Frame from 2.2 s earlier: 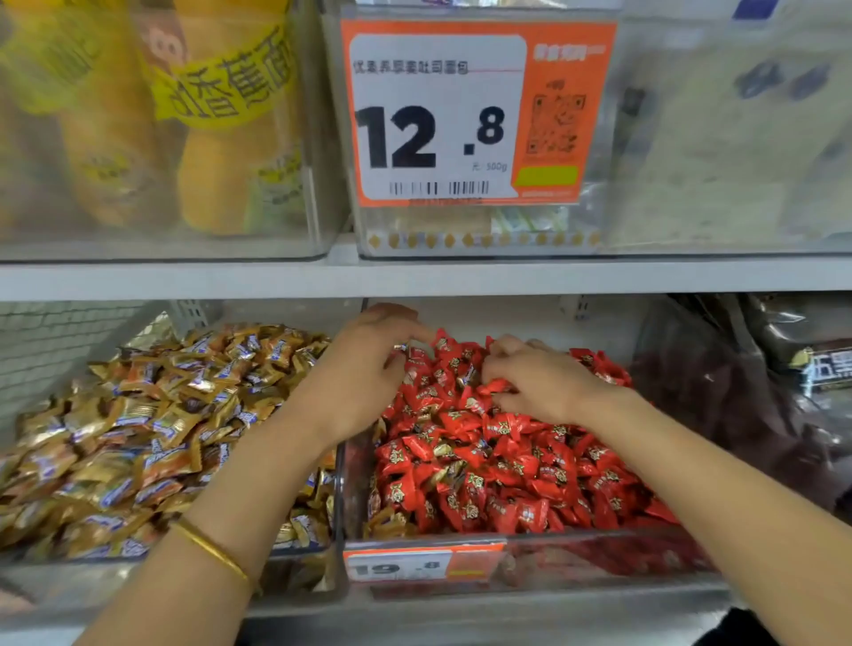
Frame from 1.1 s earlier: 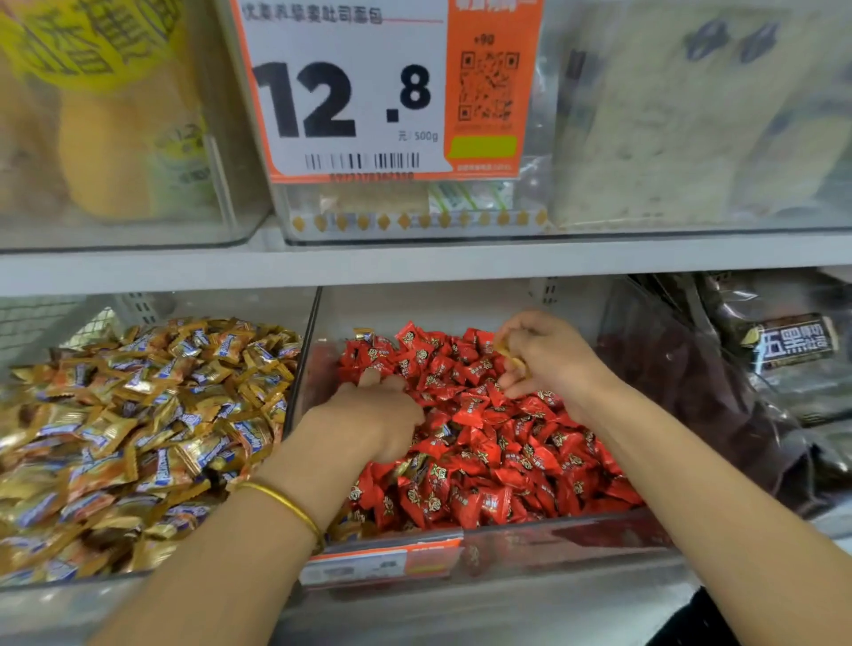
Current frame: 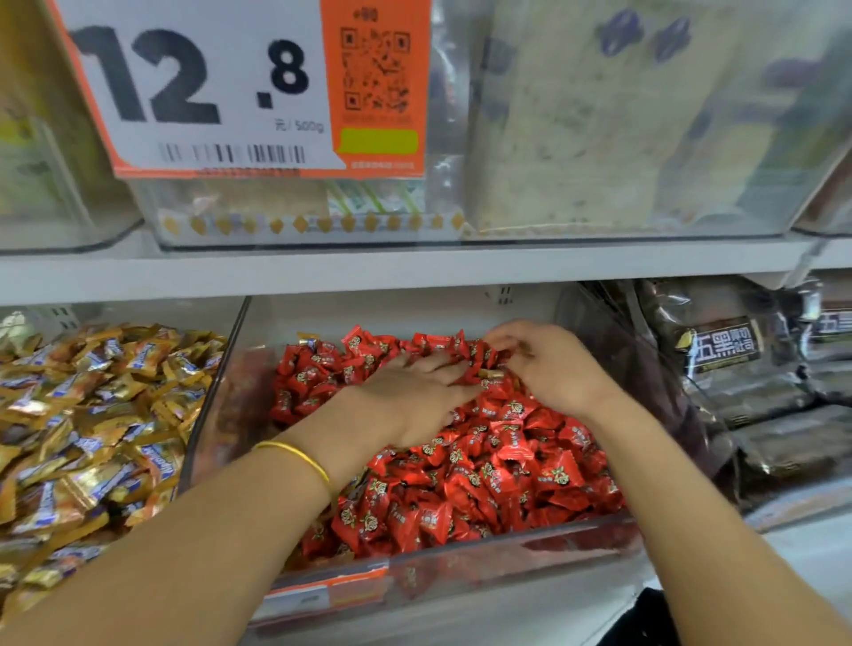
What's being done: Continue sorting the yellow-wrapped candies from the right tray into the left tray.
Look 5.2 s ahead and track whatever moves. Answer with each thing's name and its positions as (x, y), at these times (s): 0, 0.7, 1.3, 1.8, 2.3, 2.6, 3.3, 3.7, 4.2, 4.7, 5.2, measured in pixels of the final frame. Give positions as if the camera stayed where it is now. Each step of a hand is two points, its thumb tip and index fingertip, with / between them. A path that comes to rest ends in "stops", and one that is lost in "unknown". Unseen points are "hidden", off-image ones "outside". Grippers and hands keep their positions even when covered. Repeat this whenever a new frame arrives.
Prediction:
bunch of yellow-wrapped candies: hidden (525, 329) (501, 348) hidden hidden hidden hidden (410, 396) (449, 380) (440, 393) (430, 406)
bunch of yellow-wrapped candies: hidden hidden hidden hidden hidden hidden hidden hidden hidden (374, 416) (372, 473)
pile of red-wrapped candies: (453, 446) (455, 445) (442, 449) (427, 444) (427, 438) (429, 443) (438, 440) (430, 445) (428, 441) (445, 439) (437, 441)
left hand: (443, 405)/(484, 373) (434, 387)/(452, 351) (433, 401)/(470, 402) (374, 414)/(398, 407) (388, 427)/(401, 402) (397, 381)/(387, 377) (351, 401)/(356, 391) (368, 467)/(361, 430) (324, 450)/(348, 432) (376, 426)/(373, 411) (369, 500)/(391, 448)
right hand: (520, 356)/(486, 342) (519, 345)/(535, 341) (519, 371)/(504, 344) (428, 423)/(405, 428) (445, 448)/(433, 451) (421, 428)/(396, 426) (413, 443)/(402, 428) (407, 413)/(390, 383) (413, 388)/(447, 400) (390, 458)/(389, 432) (409, 398)/(396, 396)

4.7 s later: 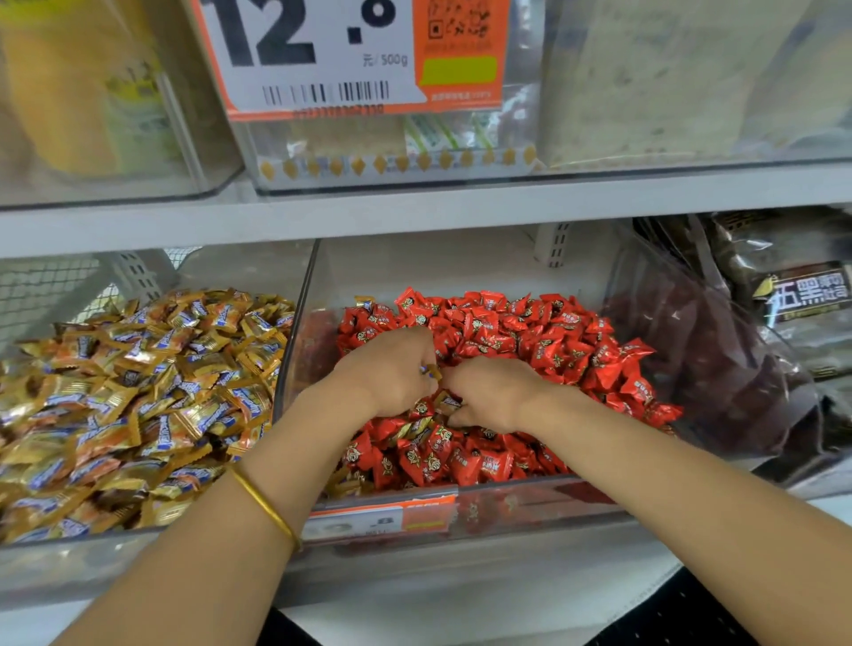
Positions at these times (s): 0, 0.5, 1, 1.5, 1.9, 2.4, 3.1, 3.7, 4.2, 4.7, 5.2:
bunch of yellow-wrapped candies: (494, 348) (485, 361) (505, 391) (461, 387) (419, 369) (334, 330) hidden hidden hidden hidden hidden
bunch of yellow-wrapped candies: (430, 370) (429, 424) (433, 380) (413, 332) (409, 331) (219, 333) hidden hidden hidden hidden hidden
bunch of yellow-wrapped candies: hidden hidden hidden hidden hidden hidden hidden hidden hidden (452, 351) (507, 333)
pile of red-wrapped candies: (499, 393) (492, 394) (494, 394) (494, 393) (500, 389) (482, 395) (482, 395) (482, 395) (501, 391) (483, 397) (478, 394)
left hand: (433, 379)/(429, 366) (428, 447)/(445, 402) (432, 390)/(442, 374) (423, 340)/(421, 325) (430, 329)/(434, 311) (261, 345)/(268, 320) (315, 326)/(339, 277) (365, 343)/(397, 311) (360, 345)/(393, 315) (368, 327)/(401, 305) (412, 397)/(435, 372)
right hand: (446, 412)/(443, 388) (464, 352)/(452, 351) (476, 376)/(463, 373) (447, 396)/(438, 402) (451, 399)/(445, 393) (273, 299)/(260, 290) (419, 317)/(390, 300) (403, 368)/(409, 377) (393, 396)/(388, 376) (442, 354)/(435, 350) (485, 312)/(473, 316)

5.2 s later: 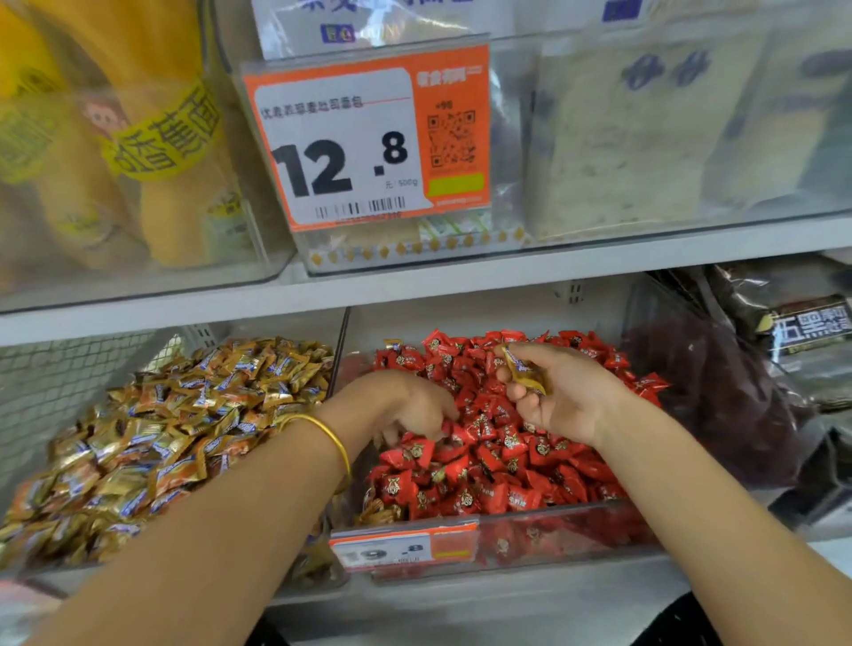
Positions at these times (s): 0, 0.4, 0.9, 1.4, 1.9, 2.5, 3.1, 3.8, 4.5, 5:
bunch of yellow-wrapped candies: (523, 372) (562, 384) (503, 425) (492, 430) (482, 434) (524, 408) (494, 427) (482, 449) (497, 386) (452, 380)
bunch of yellow-wrapped candies: hidden hidden hidden (441, 392) (437, 377) (459, 413) hidden hidden (456, 422) (358, 376)
pile of red-wrapped candies: (499, 429) (506, 431) (527, 425) (525, 428) (525, 428) (511, 431) (528, 429) (526, 425) (517, 428) (517, 428)
left hand: (439, 433)/(460, 408) (444, 412)/(453, 399) (454, 450)/(470, 402) (426, 394)/(439, 355) (442, 374)/(450, 366) (461, 422)/(470, 410) (469, 446)/(461, 419) (429, 417)/(459, 430) (464, 422)/(459, 403) (371, 370)/(355, 368)
right hand: (502, 353)/(491, 356) (524, 345)/(539, 365) (474, 431)/(458, 431) (484, 401)/(476, 409) (471, 444)/(463, 444) (487, 393)/(486, 392) (480, 451)/(475, 442) (479, 457)/(453, 450) (482, 366)/(489, 365) (418, 361)/(411, 353)

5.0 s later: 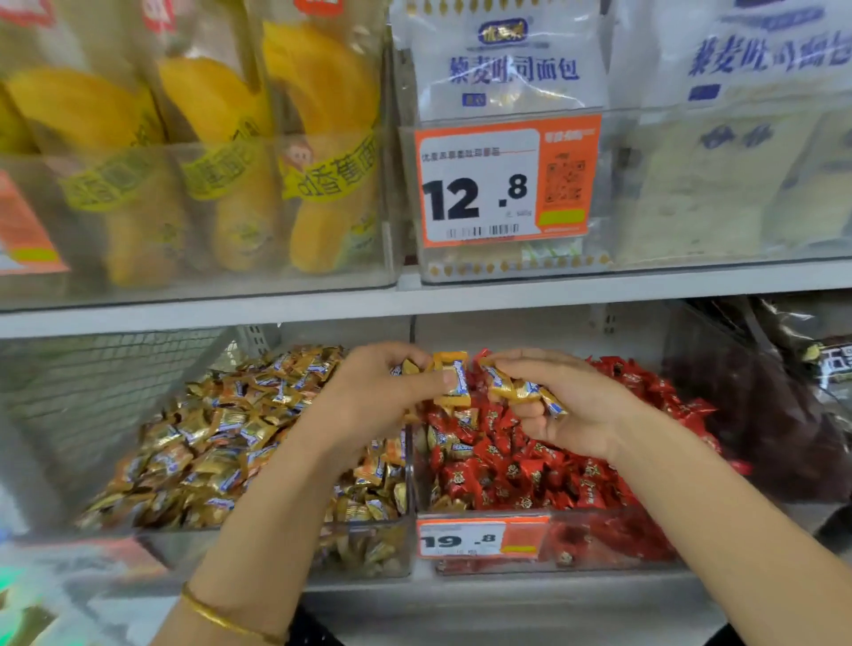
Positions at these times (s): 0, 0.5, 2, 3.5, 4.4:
bunch of yellow-wrapped candies: hidden hidden (468, 419) (568, 420) hidden
yellow-wrapped candy: hidden hidden hidden (463, 399) (376, 359)
left hand: (455, 371)/(438, 370) (279, 375)/(285, 313) (427, 376)/(457, 350) (468, 394)/(470, 384) (361, 348)/(373, 343)
right hand: (489, 369)/(481, 362) (362, 348)/(375, 338) (461, 426)/(460, 410) (535, 391)/(530, 401) (480, 400)/(470, 397)

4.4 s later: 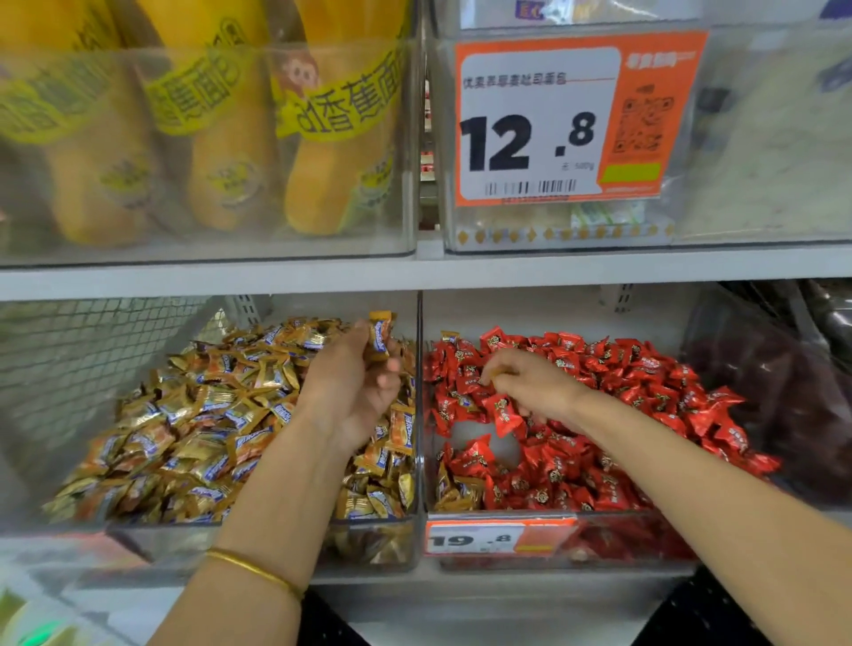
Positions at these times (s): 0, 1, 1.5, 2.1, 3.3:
yellow-wrapped candy: (381, 336) (321, 344) hidden hidden hidden
bunch of yellow-wrapped candies: hidden (453, 491) (453, 491) (480, 471) (543, 457)
left hand: (365, 323)/(377, 318) (335, 327)/(335, 322) (415, 364)/(436, 337) (447, 384)/(490, 365) (471, 440)/(486, 443)
right hand: (492, 382)/(481, 379) (372, 333)/(384, 341) (489, 368)/(461, 350) (478, 470)/(459, 450) (545, 438)/(523, 429)

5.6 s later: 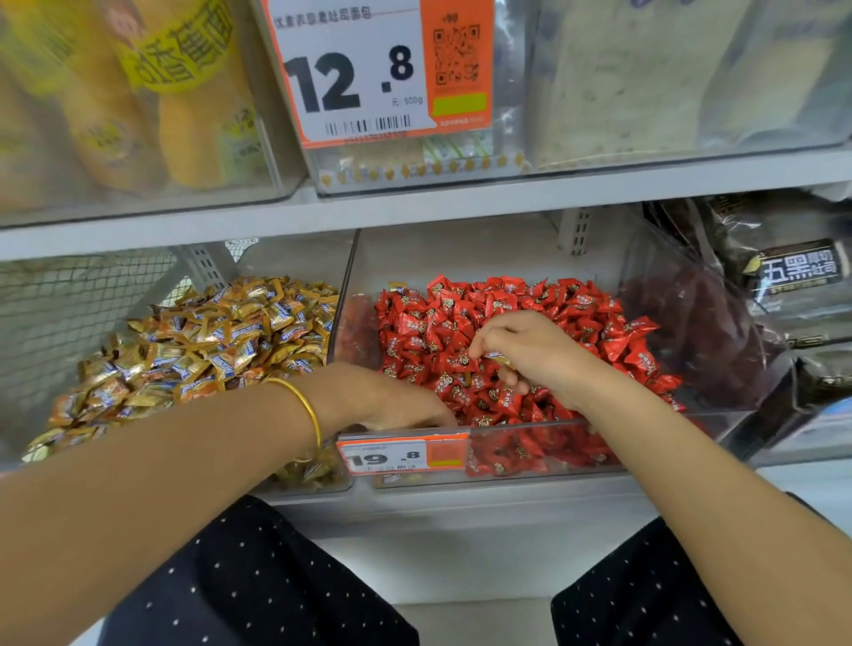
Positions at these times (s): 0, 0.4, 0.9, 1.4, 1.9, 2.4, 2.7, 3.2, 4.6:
bunch of yellow-wrapped candies: (499, 362) (504, 361) (496, 357) (442, 343) (400, 388) hidden hidden hidden hidden
bunch of yellow-wrapped candies: hidden (425, 402) (397, 353) (358, 286) (283, 310) hidden hidden hidden hidden
pile of red-wrapped candies: (519, 360) (519, 360) (519, 360) (519, 360) (519, 360) (519, 360) (519, 360) (502, 369) (516, 361)
right hand: (487, 340)/(472, 356) (489, 336)/(474, 352) (484, 337)/(467, 353) (418, 370)/(405, 364) (398, 405)/(378, 398) (287, 288)/(296, 274) (472, 297)/(437, 288) (512, 338)/(494, 356) (465, 388)/(434, 377)

